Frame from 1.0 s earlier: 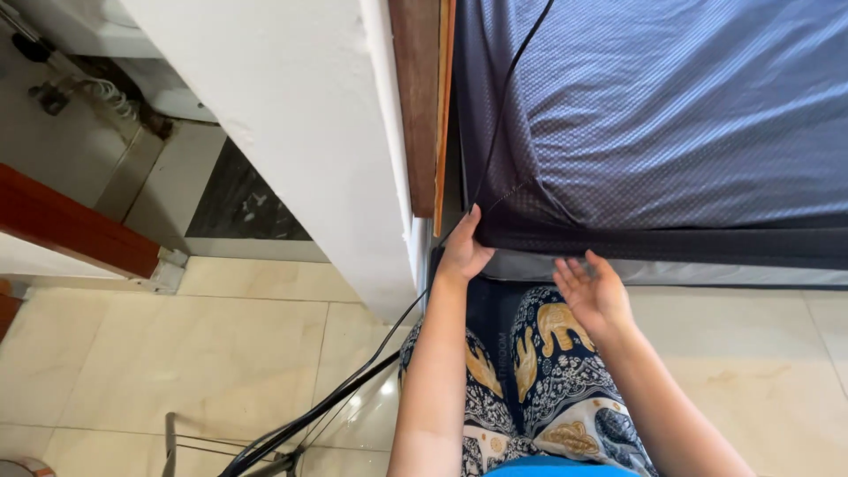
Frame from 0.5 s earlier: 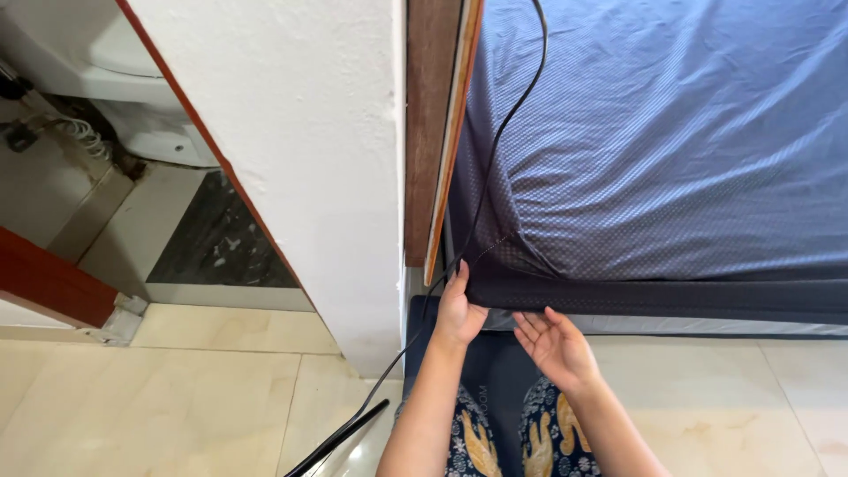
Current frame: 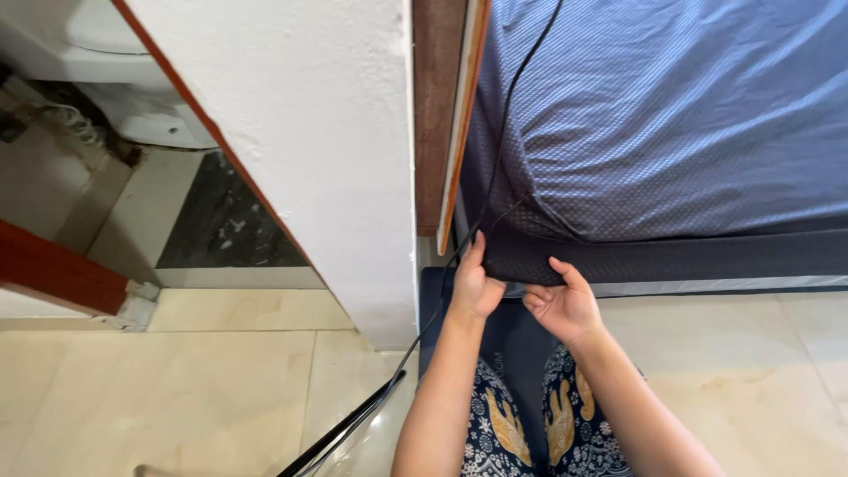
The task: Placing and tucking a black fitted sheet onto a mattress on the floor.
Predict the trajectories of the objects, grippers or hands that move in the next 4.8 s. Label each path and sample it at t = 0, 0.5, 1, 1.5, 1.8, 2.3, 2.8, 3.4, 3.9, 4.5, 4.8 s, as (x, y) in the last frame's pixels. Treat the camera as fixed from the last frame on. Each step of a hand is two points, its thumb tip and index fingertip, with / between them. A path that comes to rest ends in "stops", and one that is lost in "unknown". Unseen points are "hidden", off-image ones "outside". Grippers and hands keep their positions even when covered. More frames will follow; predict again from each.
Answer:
black fitted sheet: (656, 143) (649, 150) (643, 150) (646, 161) (651, 147) (630, 155) (659, 148) (652, 161) (635, 190) (633, 190) (630, 174)
left hand: (477, 232)/(495, 219) (480, 244)/(498, 233) (473, 257)/(489, 252) (467, 269)/(482, 268) (471, 260)/(484, 264) (453, 229)/(457, 226) (436, 229)/(432, 227) (429, 244)/(436, 239) (440, 263)/(454, 259) (441, 269)/(454, 273) (439, 270)/(450, 271)
right hand: (554, 259)/(538, 261) (529, 280)/(538, 286) (516, 299)/(532, 300) (509, 303)/(520, 301) (515, 295)/(526, 297) (533, 284)/(536, 295) (559, 314)/(560, 317) (531, 322)/(532, 325) (529, 304)/(541, 316) (520, 311)/(534, 310) (515, 314)/(523, 308)

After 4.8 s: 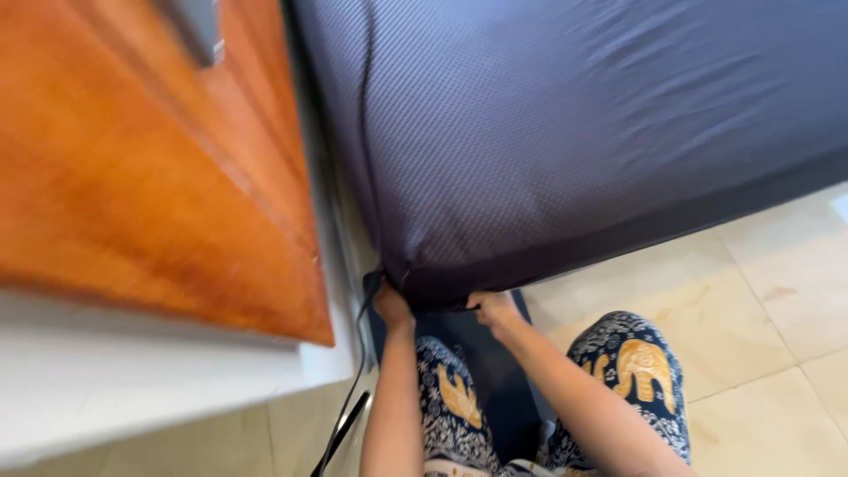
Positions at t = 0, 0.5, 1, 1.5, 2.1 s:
black fitted sheet: (556, 133) (547, 131) (546, 133) (562, 127) (532, 102)
left hand: (385, 274)/(398, 271) (382, 281)/(397, 271) (488, 297)/(495, 291) (555, 296)/(558, 289) (549, 279)/(549, 275)
right hand: (471, 305)/(478, 296) (471, 294)/(484, 289) (563, 271)/(568, 267) (685, 261)/(653, 259) (662, 249)/(633, 256)

